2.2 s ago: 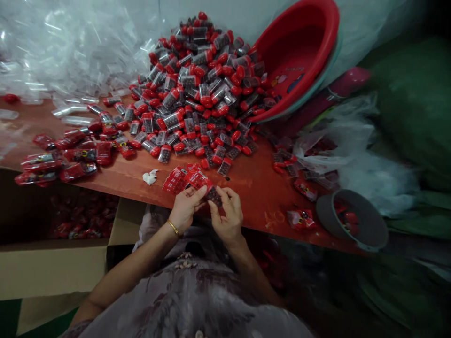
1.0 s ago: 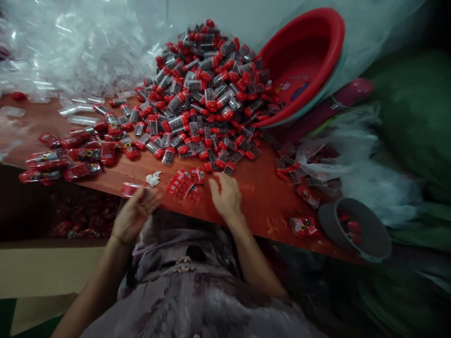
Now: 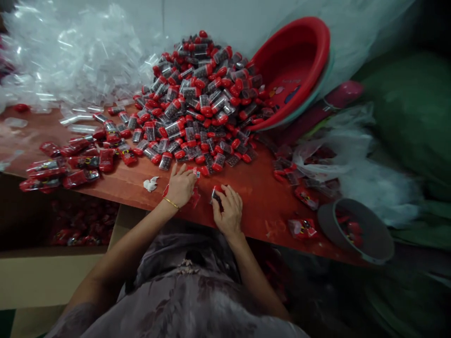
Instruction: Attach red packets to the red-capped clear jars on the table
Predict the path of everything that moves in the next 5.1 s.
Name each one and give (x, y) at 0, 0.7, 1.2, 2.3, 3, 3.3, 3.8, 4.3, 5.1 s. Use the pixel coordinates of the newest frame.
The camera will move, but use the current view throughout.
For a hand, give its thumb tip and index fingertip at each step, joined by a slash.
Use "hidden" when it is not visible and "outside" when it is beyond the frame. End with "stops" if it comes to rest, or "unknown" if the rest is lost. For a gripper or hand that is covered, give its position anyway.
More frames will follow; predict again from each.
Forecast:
red-capped clear jar: (217, 195) (216, 195) hidden (217, 196) (218, 199) (214, 212) (210, 213) (208, 207) (210, 205)
red packet: (194, 176) (192, 170) (205, 175) (189, 189) (192, 192) (194, 196) (195, 198) (194, 196) (200, 193)
left hand: (195, 179)/(197, 181) (192, 169)/(191, 170) (205, 181)/(201, 178) (187, 184)/(184, 189) (188, 187)/(187, 189) (192, 189)/(191, 192) (194, 192)/(193, 195) (199, 196)/(197, 193) (204, 201)/(203, 203)
right hand: (214, 200)/(214, 191) (213, 198)/(211, 192) (208, 185)/(203, 188) (226, 193)/(227, 198) (226, 203)/(225, 201) (224, 213)/(221, 211) (220, 214)/(217, 213) (217, 210)/(215, 210) (209, 211)/(207, 210)

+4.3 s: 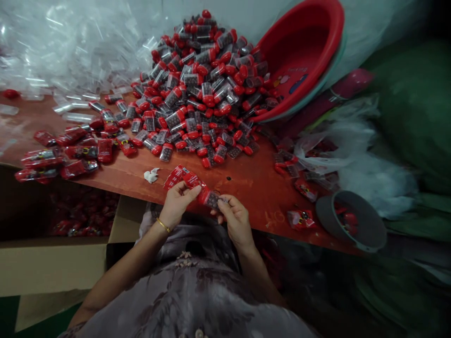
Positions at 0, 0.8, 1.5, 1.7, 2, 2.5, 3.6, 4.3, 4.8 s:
red-capped clear jar: (209, 198) (212, 196) (206, 195) (205, 197) (195, 198) (72, 202) hidden hidden hidden
red packet: (196, 187) (201, 184) (195, 184) (194, 186) (186, 190) (72, 202) hidden hidden hidden
red-capped clear jar: hidden hidden hidden hidden hidden (207, 164) (222, 185) (223, 185) (231, 181)
left hand: (201, 186)/(199, 184) (206, 191)/(205, 194) (203, 190)/(207, 198) (204, 190)/(204, 200) (194, 190)/(197, 190) (62, 198)/(86, 194) (148, 174)/(147, 174) (187, 166)/(187, 167) (187, 165)/(185, 166)
right hand: (218, 201)/(216, 201) (211, 202)/(209, 200) (206, 201)/(202, 205) (201, 200)/(200, 203) (191, 204)/(192, 208) (203, 170)/(207, 157) (216, 188)/(219, 180) (218, 188)/(219, 181) (204, 180)/(201, 176)

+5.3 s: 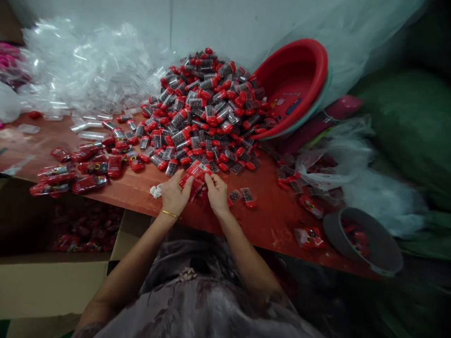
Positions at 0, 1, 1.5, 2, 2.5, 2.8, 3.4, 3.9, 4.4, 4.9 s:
red-capped clear jar: (234, 197) (234, 197) (234, 197) (234, 197) (234, 198) (229, 202) (226, 218) (221, 213) (213, 211) (205, 211)
red packet: (197, 173) (202, 184) (199, 186) (204, 196) (200, 201) (201, 201) (206, 204) (208, 207) (205, 210) (198, 211)
left hand: (193, 178)/(187, 171) (202, 183)/(200, 188) (200, 181)/(198, 188) (208, 195)/(205, 197) (201, 193)/(194, 198) (200, 192)/(195, 200) (205, 196)/(200, 200) (211, 203)/(206, 200) (208, 200)/(210, 207) (205, 199)/(207, 199)
right hand: (205, 174)/(205, 184) (215, 178)/(211, 188) (213, 189)/(204, 194) (211, 196)/(208, 206) (242, 202)/(231, 187) (231, 207)/(228, 194) (229, 225)/(227, 211) (217, 218)/(220, 205) (207, 213)/(211, 202) (200, 215)/(205, 201)

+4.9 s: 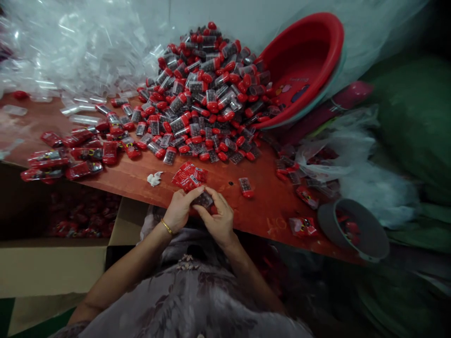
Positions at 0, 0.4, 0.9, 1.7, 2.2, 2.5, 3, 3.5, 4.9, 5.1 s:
red-capped clear jar: (246, 187) (246, 187) (245, 187) (237, 191) (237, 191) (237, 191) (237, 191) (237, 191) (231, 208) (225, 207)
red packet: hidden hidden hidden (201, 175) (198, 174) (202, 176) (203, 182) (203, 183) (206, 192) (207, 194)
left hand: (204, 187)/(205, 187) (199, 192)/(205, 195) (74, 204)/(91, 199) (200, 184)/(199, 170) (203, 179)/(199, 172) (205, 182)/(206, 180) (206, 187)/(208, 186) (208, 187)/(207, 191) (204, 183)/(203, 193) (205, 186)/(201, 194)
right hand: (197, 203)/(204, 189) (192, 200)/(196, 206) (240, 188)/(246, 182) (205, 180)/(205, 169) (212, 178)/(209, 172) (210, 182)/(205, 178) (215, 183)/(212, 193) (211, 186)/(208, 194) (235, 217)/(235, 202) (229, 215)/(230, 203)

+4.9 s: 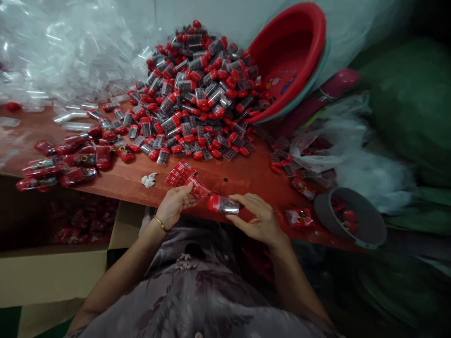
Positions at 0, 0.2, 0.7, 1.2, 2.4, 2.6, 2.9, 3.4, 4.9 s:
red-capped clear jar: (224, 205) (219, 204) (214, 197) (206, 194) (198, 196) (193, 197) (192, 199) (191, 197) hidden
red packet: (199, 190) (199, 192) (201, 191) (197, 191) (190, 193) (187, 196) (186, 197) (184, 194) hidden
left hand: (196, 182)/(196, 191) (197, 184)/(195, 193) (206, 190)/(203, 189) (201, 182)/(200, 186) (195, 184)/(197, 189) (195, 187)/(194, 188) (195, 185)/(196, 185) (192, 187)/(196, 188) (171, 173)/(168, 167)
right hand: (229, 213)/(227, 199) (223, 212)/(223, 199) (213, 205)/(215, 193) (203, 198)/(205, 189) (192, 200)/(195, 190) (189, 201)/(193, 189) (187, 202)/(190, 189) (189, 203)/(191, 192) (212, 186)/(216, 172)

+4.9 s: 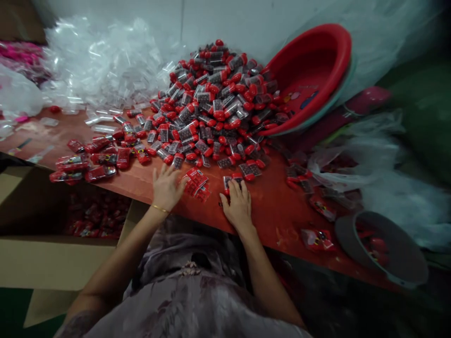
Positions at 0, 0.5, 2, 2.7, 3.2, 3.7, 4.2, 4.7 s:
red-capped clear jar: (227, 185) (227, 186) (229, 196) (227, 210) (221, 208) (218, 204) (205, 201) (151, 191)
red packet: hidden (194, 174) (204, 188) (205, 196) (207, 198) (207, 198) (200, 198) (148, 190)
left hand: (184, 178)/(180, 172) (193, 179)/(196, 178) (205, 188)/(202, 190) (207, 191)/(203, 198) (208, 192)/(206, 194) (212, 196)/(210, 197) (208, 189)/(208, 190) (160, 194)/(163, 194)
right hand: (222, 194)/(227, 181) (223, 194)/(226, 183) (232, 199)/(226, 186) (226, 217)/(224, 203) (220, 214)/(220, 201) (213, 207)/(214, 194) (205, 206)/(206, 203) (213, 189)/(218, 184)

